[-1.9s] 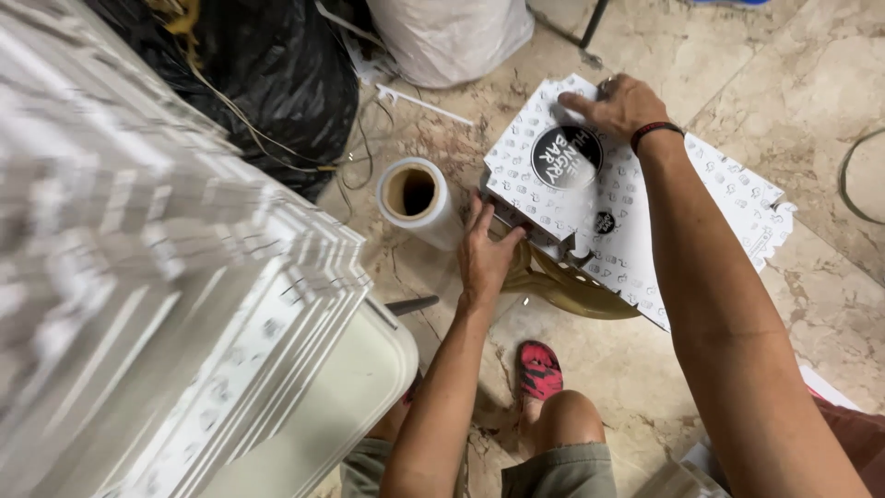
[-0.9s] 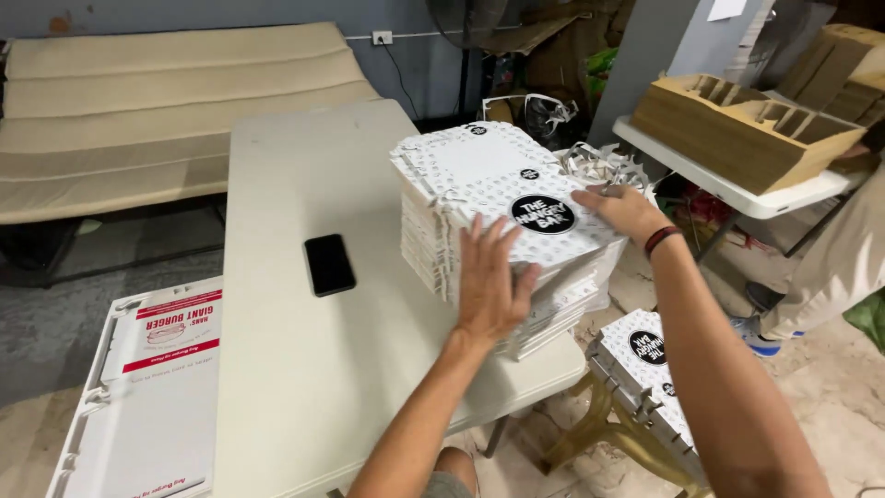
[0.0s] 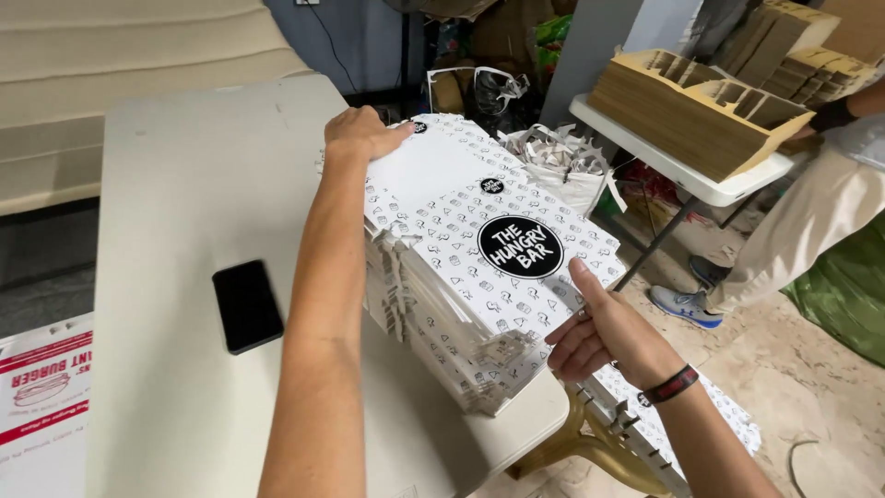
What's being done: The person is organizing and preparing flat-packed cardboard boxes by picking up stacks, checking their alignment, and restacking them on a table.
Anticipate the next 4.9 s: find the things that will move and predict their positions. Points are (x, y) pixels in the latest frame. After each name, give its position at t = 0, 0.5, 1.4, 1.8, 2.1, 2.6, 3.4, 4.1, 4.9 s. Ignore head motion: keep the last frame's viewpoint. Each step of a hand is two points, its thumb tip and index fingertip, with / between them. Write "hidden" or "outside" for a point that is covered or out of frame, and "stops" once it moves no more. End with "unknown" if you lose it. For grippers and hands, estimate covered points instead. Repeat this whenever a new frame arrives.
bundle of flat white Hungry Bar boxes: (470, 214) (475, 227) (509, 244) (516, 301) (508, 324) (300, 441) (278, 468) (262, 495) (258, 481)
left hand: (413, 119)/(378, 132) (421, 128)/(381, 140) (423, 140)/(369, 156) (409, 205)/(353, 227) (357, 278)/(348, 277) outside outside outside outside
right hand: (568, 265)/(546, 345) (573, 281)/(554, 331) (620, 298)/(602, 293) (655, 378)/(624, 369) (666, 388)/(641, 349) (455, 453)/(449, 392) (438, 421)/(454, 381) (412, 428)/(438, 343) (407, 430)/(386, 372)

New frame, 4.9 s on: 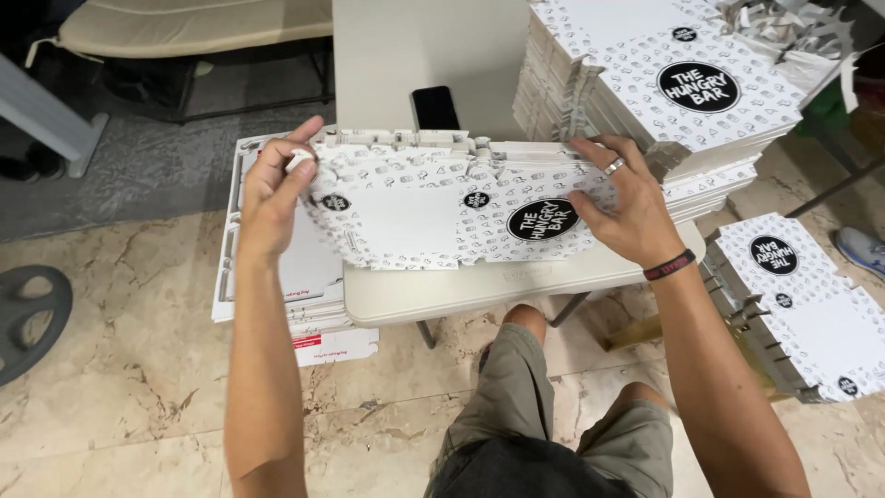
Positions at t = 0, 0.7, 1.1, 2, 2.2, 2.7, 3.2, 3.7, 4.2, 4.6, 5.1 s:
left hand: (315, 165)/(316, 152) (354, 231)/(272, 177) (356, 225)/(293, 172) (289, 209)/(319, 185) (288, 195)/(323, 188) (305, 201)/(327, 203) (319, 204)/(330, 203) (316, 204)/(324, 197) (327, 204)/(311, 183) (277, 233)/(319, 193) (328, 252)/(294, 201)
right hand: (574, 195)/(574, 141) (597, 210)/(644, 147) (599, 208)/(624, 218) (599, 207)/(639, 178) (602, 212)/(642, 183) (589, 209)/(640, 172) (561, 214)/(585, 168) (560, 218)/(576, 206) (569, 235)/(591, 223) (554, 187)/(572, 170) (587, 176)/(636, 114)

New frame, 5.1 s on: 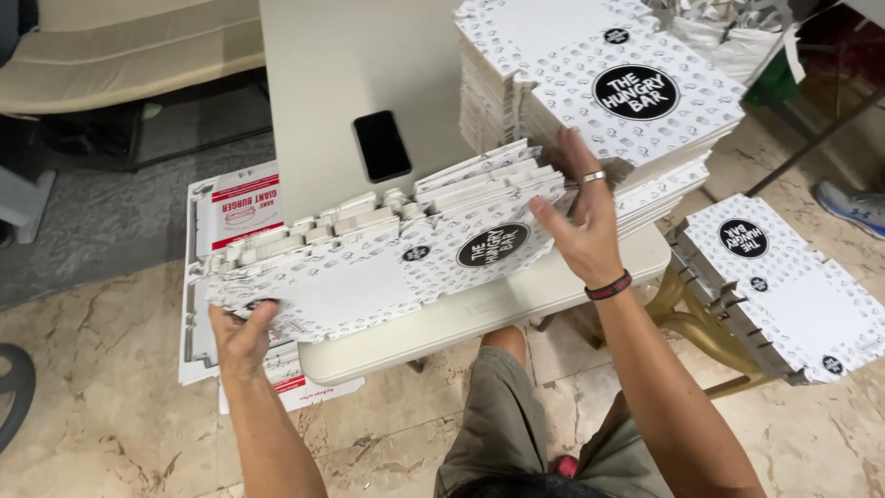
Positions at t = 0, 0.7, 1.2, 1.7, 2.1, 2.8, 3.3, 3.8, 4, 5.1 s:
bundle of flat white Hungry Bar boxes: (404, 249) (392, 251) (398, 260) (397, 266) (403, 263) (404, 260) (400, 262) (401, 262) (398, 260) (466, 349)
left hand: (275, 310)/(232, 260) (272, 294)/(205, 242) (267, 297)/(187, 251) (177, 295)/(173, 239) (233, 291)/(172, 233) (277, 292)/(248, 254) (280, 294)/(259, 257) (277, 298)/(246, 256) (285, 297)/(269, 260) (362, 420)/(327, 405)
right hand: (529, 202)/(569, 133) (530, 234)/(558, 167) (532, 242)/(548, 180) (535, 238)/(553, 218) (548, 243)/(559, 179) (542, 238)/(575, 176) (527, 243)/(564, 171) (544, 235)/(569, 171) (537, 248)/(558, 182) (596, 297)/(643, 283)

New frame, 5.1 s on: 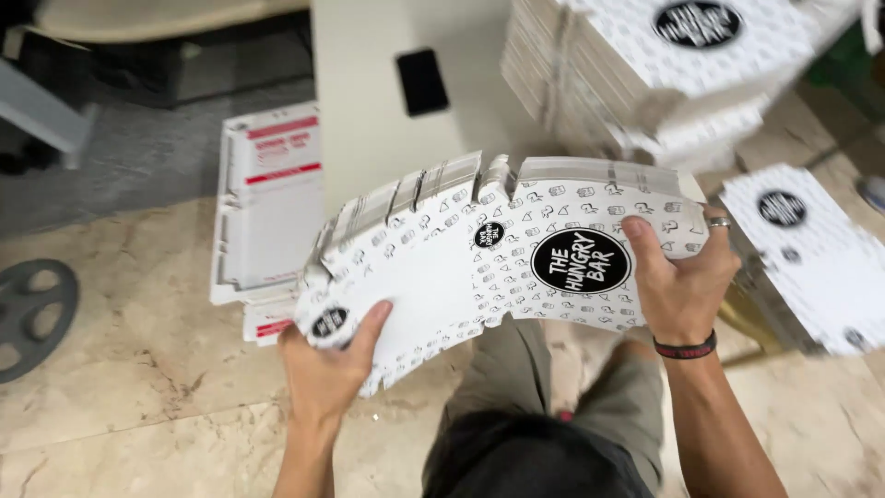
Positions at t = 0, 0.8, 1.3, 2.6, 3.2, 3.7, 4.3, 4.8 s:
bundle of flat white Hungry Bar boxes: (491, 256) (520, 375) (528, 357) (598, 411) (621, 417) (625, 425) stops
left hand: (389, 306)/(357, 291) (440, 355)/(442, 359) (420, 351)/(411, 335) (510, 302)/(514, 333) (513, 313)/(522, 336) (511, 315)/(518, 355) (516, 322)/(518, 358) (512, 324)/(518, 361)
right hand: (624, 219)/(675, 211) (538, 296)/(559, 303) (550, 322)/(595, 329) (540, 371)/(571, 342) (780, 467)/(724, 440) (712, 447)/(693, 443) (724, 438)/(698, 400) (712, 445)/(696, 399)

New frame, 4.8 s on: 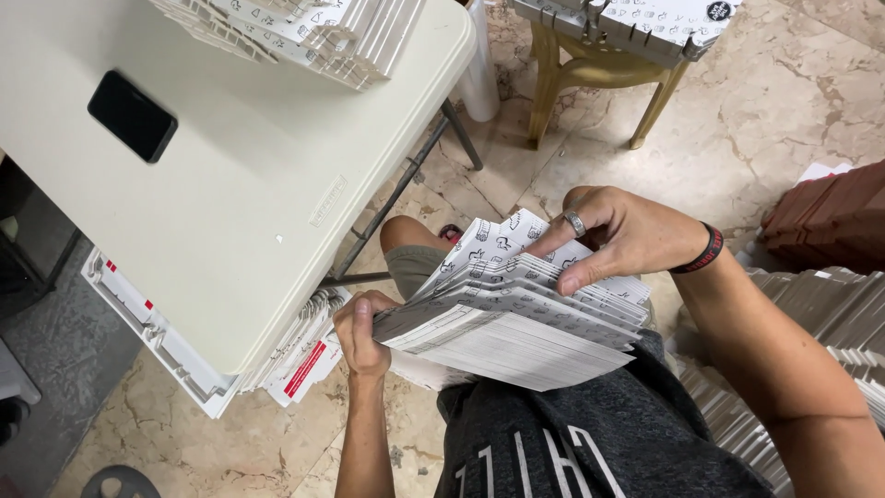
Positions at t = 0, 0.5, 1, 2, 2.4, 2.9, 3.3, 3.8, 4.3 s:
left hand: (358, 301)/(399, 318) (361, 298)/(400, 317) (366, 299)/(402, 308) (372, 292)/(402, 291) (370, 292)/(400, 294) (371, 287)/(402, 305) (370, 284)/(401, 303) (370, 282)/(401, 300) (369, 280)/(401, 296)
right hand: (559, 288)/(524, 256) (549, 251)/(506, 218) (559, 321)/(508, 278) (560, 309)/(512, 266) (559, 305)/(507, 258) (547, 269)/(510, 249) (548, 300)/(509, 267) (544, 292)/(507, 249) (535, 270)/(504, 236)

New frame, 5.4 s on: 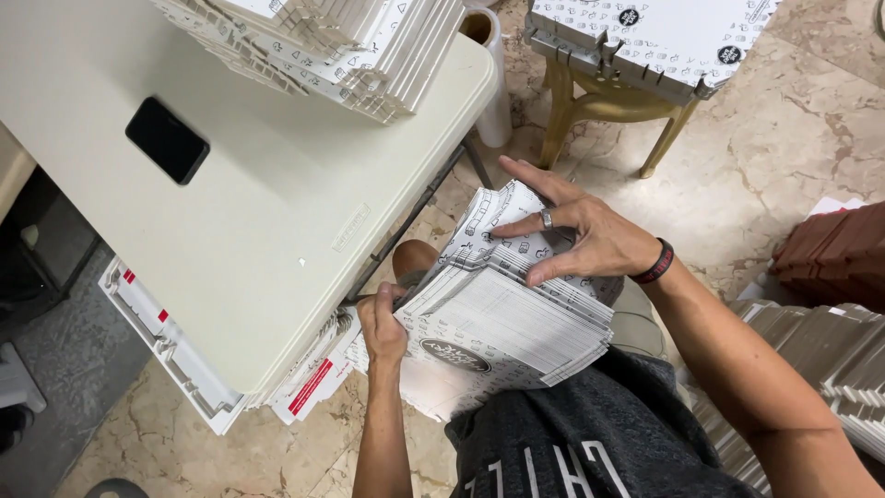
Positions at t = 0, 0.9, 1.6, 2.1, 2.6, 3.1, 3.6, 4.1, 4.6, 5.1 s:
right hand: (524, 290)/(499, 235) (524, 305)/(498, 245) (519, 263)/(492, 252) (526, 309)/(493, 259) (516, 268)/(485, 238) (525, 313)/(491, 264) (512, 287)/(479, 271) (523, 318)/(488, 274) (507, 287)/(475, 256) (522, 326)/(487, 278)

